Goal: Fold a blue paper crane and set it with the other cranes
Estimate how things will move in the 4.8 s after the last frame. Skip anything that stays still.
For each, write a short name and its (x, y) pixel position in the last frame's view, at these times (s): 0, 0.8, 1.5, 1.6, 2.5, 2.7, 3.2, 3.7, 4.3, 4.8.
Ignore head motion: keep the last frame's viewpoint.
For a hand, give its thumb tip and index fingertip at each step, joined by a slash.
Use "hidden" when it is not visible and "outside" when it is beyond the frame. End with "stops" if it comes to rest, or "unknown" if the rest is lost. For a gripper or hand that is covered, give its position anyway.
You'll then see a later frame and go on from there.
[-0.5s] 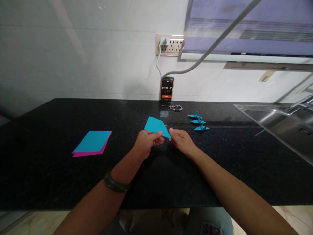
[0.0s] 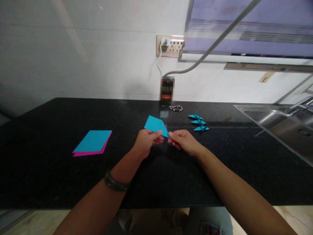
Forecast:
folded blue origami paper: (156, 127) (164, 132) (179, 139) (180, 141) (168, 133) (167, 137) (165, 140) (160, 140) stops
left hand: (163, 131)/(162, 138) (168, 140)/(167, 143) (165, 141)/(166, 127) (166, 137)/(168, 130) (162, 132)/(159, 132) (165, 135)/(164, 132) (164, 135)/(165, 137) (161, 132)/(162, 134) stops
right hand: (170, 134)/(169, 142) (173, 129)/(173, 132) (178, 131)/(178, 133) (177, 133)/(177, 135) (175, 128)/(172, 130) (172, 132)/(171, 133) (170, 134)/(170, 134) (171, 138)/(163, 134) (169, 145)/(162, 138) (169, 145)/(162, 138)

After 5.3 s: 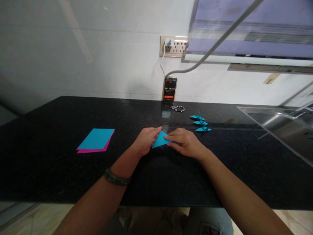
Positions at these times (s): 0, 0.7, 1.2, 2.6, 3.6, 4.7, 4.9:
folded blue origami paper: (161, 140) (164, 144) (167, 144) (167, 137) (167, 135) (164, 137) (164, 137)
left hand: (163, 129)/(162, 135) (168, 135)/(166, 138) (168, 135)/(167, 137) (165, 132)/(164, 134) stops
right hand: (170, 145)/(164, 139) (168, 139)/(168, 141) (170, 138)/(172, 142) (169, 137)/(173, 140) (173, 134)/(172, 127) (175, 135)/(169, 134) (175, 136)/(169, 135)

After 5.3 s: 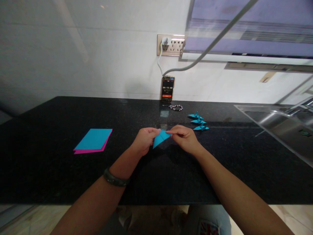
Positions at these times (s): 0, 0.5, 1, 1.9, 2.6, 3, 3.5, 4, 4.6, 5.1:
folded blue origami paper: (161, 137) (161, 134) (163, 135) (164, 140) (164, 146) (165, 146) (165, 145) (160, 138) (162, 143) (163, 142)
left hand: (162, 130)/(162, 134) (159, 127)/(159, 131) (162, 129)/(162, 131) (165, 133)/(165, 136) (166, 139)/(165, 141) (167, 139)/(166, 141) (167, 138)/(166, 141) (160, 131)/(159, 134) (165, 135)/(165, 138) (164, 135)/(163, 135)
right hand: (172, 135)/(167, 134) (172, 130)/(168, 132) (170, 130)/(169, 134) (168, 133)/(168, 137) (168, 141)/(172, 145) (168, 142)/(175, 145) (170, 145)/(177, 145) (177, 132)/(181, 139) (166, 143)/(169, 146) (168, 139)/(168, 143)

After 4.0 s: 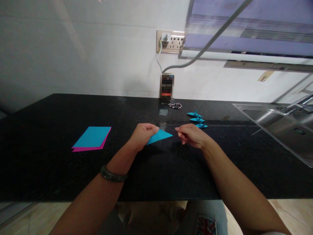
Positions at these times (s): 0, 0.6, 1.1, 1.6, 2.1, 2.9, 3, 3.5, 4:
folded blue origami paper: (159, 136) (162, 140) (162, 139) (164, 141) (164, 133) (172, 125) (172, 127) (162, 130) (163, 130)
left hand: (159, 128)/(158, 131) (164, 133)/(164, 136) (163, 132)/(162, 133) (163, 134)/(162, 134) (160, 127)/(158, 128) (160, 125)/(160, 134) (159, 123)/(160, 130) (160, 125)/(161, 128) (160, 126)/(162, 129)
right hand: (176, 129)/(180, 137) (165, 141)/(168, 143) (168, 137)/(167, 141) (170, 137)/(168, 140) (163, 135)/(164, 139) (170, 127)/(173, 133) (170, 129)/(173, 135) (166, 134)/(165, 133) (166, 134)/(166, 136)

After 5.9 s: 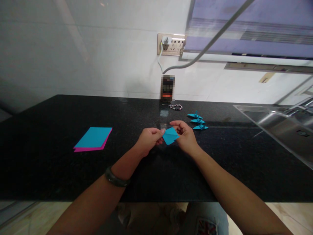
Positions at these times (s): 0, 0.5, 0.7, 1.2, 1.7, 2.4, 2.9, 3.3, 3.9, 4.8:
folded blue origami paper: (170, 136) (171, 137) (171, 137) (172, 137) (169, 129) (171, 129) (173, 133) (172, 134) (171, 138) (165, 125)
left hand: (166, 130)/(164, 138) (168, 134)/(166, 140) (168, 134)/(166, 140) (170, 137)/(166, 142) (166, 131)/(167, 137) (172, 139)/(171, 145) (171, 137)/(169, 143) (170, 138)/(163, 144) (169, 138)/(165, 144) (165, 130)/(164, 135)
right hand: (170, 132)/(171, 125) (170, 133)/(169, 128) (171, 131)/(169, 125) (173, 128)/(169, 129) (170, 130)/(172, 132) (169, 132)/(171, 134) (174, 126)/(175, 130) (173, 128)/(175, 133) (172, 131)/(174, 135) (167, 133)/(169, 134)

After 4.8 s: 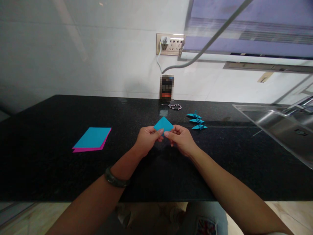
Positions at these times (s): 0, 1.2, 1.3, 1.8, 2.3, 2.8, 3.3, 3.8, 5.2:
folded blue origami paper: (164, 125) (170, 133) (170, 134) (165, 126) (165, 131) (163, 133) (164, 135) (164, 135) (167, 135)
left hand: (165, 130)/(163, 135) (168, 138)/(165, 143) (169, 139)/(166, 145) (165, 129)/(164, 136) (164, 129)/(164, 131) (163, 128)/(163, 130) (164, 130)/(163, 130) (165, 131)/(163, 130) (169, 135)/(167, 136)
right hand: (166, 133)/(168, 133) (167, 133)/(169, 132) (167, 133)/(169, 135) (169, 129)/(169, 133) (170, 129)/(169, 132) (168, 131)/(167, 131) (167, 133)/(164, 130) (168, 132)/(162, 129) (172, 127)/(171, 130)

